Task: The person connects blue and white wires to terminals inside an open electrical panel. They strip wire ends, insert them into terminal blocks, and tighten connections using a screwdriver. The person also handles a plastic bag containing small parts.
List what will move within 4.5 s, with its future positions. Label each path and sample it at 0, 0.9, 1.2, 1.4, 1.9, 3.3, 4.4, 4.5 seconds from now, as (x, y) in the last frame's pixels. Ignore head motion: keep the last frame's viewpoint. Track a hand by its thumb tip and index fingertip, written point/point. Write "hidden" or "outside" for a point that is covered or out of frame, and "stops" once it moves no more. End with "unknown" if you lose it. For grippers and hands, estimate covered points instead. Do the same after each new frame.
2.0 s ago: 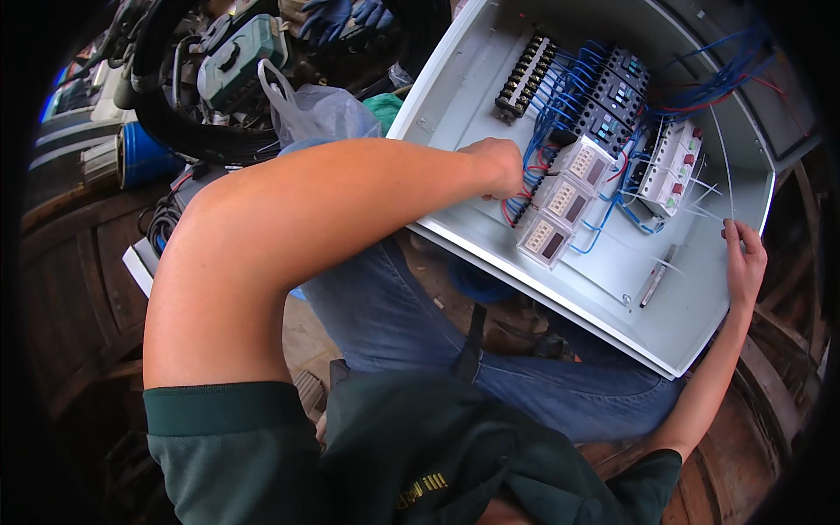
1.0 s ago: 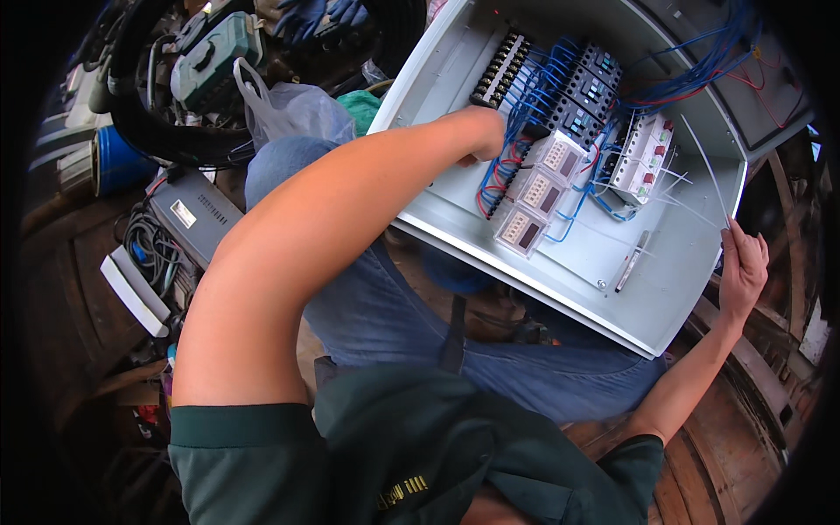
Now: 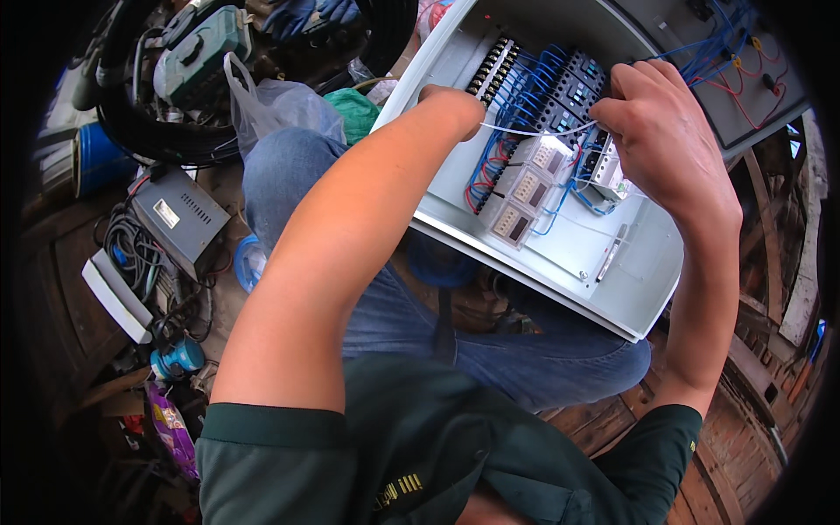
left hand: (445, 129)/(451, 127) (507, 155)/(515, 143) (502, 157)/(505, 151) (502, 158)/(504, 150) (503, 145)/(506, 145) (467, 176)/(469, 152) (459, 168)/(457, 155) (458, 166)/(457, 155)
right hand: (623, 122)/(620, 124) (588, 128)/(587, 125) (578, 136)/(575, 135) (566, 134)/(566, 136) (549, 137)/(547, 140) (524, 143)/(522, 139) stops

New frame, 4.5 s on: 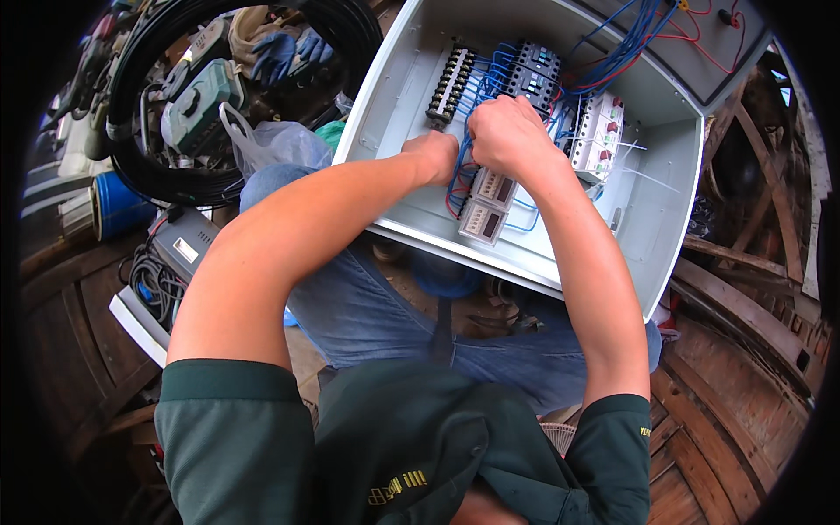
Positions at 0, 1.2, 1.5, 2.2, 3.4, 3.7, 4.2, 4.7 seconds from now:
white cable tie: hidden hidden hidden (459, 128) (465, 144) stops
left hand: (441, 177)/(439, 167) (458, 190)/(451, 170) (421, 168)/(426, 164) (431, 151)/(443, 146) (458, 154)/(458, 158) (457, 161)/(454, 163) (456, 161)/(452, 163) (456, 160)/(454, 156)

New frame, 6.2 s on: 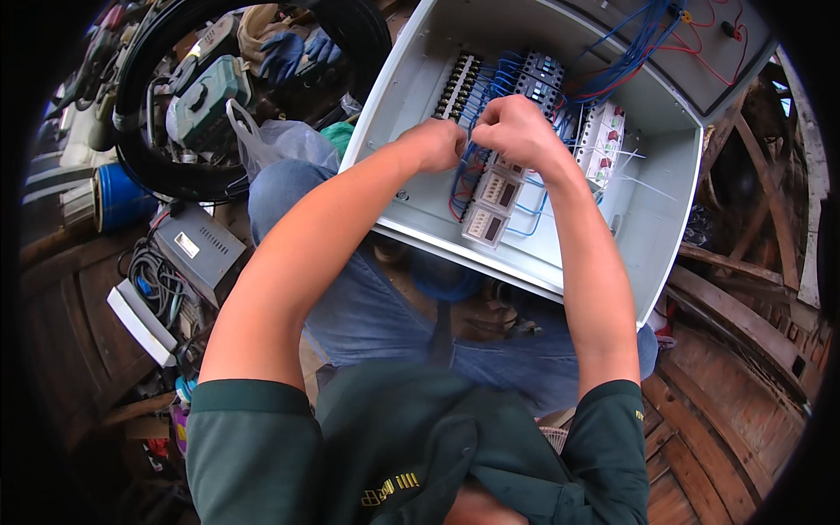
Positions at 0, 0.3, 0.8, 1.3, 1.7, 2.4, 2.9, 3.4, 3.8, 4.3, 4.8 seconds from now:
white plastic bag with green and red print: hidden hidden hidden hidden hidden hidden (605, 330) (602, 323) (696, 361) (696, 229) (643, 167)
left hand: (454, 162)/(452, 157) (453, 165)/(451, 159) (464, 158)/(458, 156) (460, 164)/(453, 157) (464, 159)/(462, 155) (435, 168)/(442, 164) (427, 157)/(424, 152) (423, 179)/(422, 159) (452, 155)/(459, 117) (673, 224)/(677, 221) (675, 220)/(647, 170)
right hand: (478, 137)/(483, 135) (488, 151)/(489, 148) (482, 160)/(479, 157) (477, 146)/(477, 148) (459, 145)/(477, 145) (487, 165)/(502, 162) (622, 369)/(616, 370) (594, 347)/(594, 347) (705, 385)/(703, 382) (744, 320)/(748, 288) (635, 301)/(648, 280)

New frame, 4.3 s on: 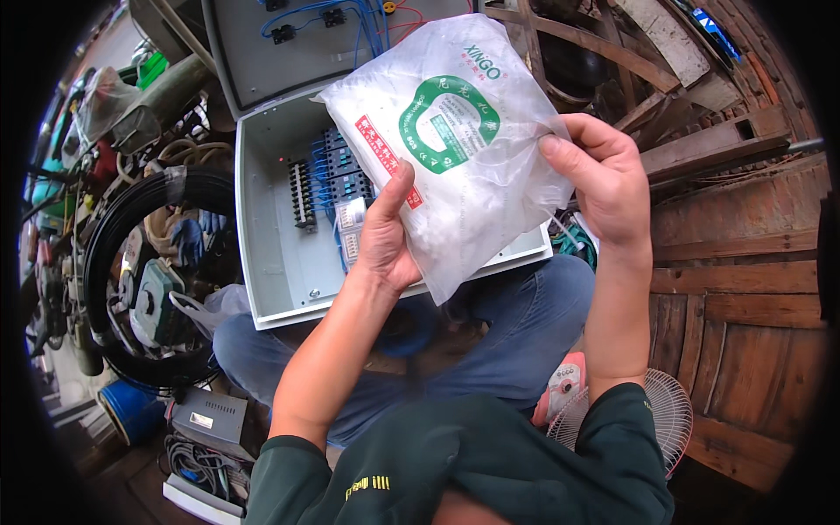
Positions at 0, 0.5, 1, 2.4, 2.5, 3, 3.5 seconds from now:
white plastic bag with green and red print: (449, 142) (372, 151) (326, 153) (226, 173) (214, 180) (170, 171) (238, 178)
left hand: (403, 163)/(449, 150) (344, 172)/(353, 156) (317, 178)/(303, 156) (201, 114)/(201, 113) (199, 113)/(199, 109) (119, 165)/(131, 146) (245, 237)/(232, 191)
right hand: (548, 146)/(534, 123) (469, 231)/(467, 208) (416, 205)/(388, 197) (331, 251)/(308, 233) (329, 249)/(300, 234) (299, 236)/(272, 220) (317, 240)/(304, 247)

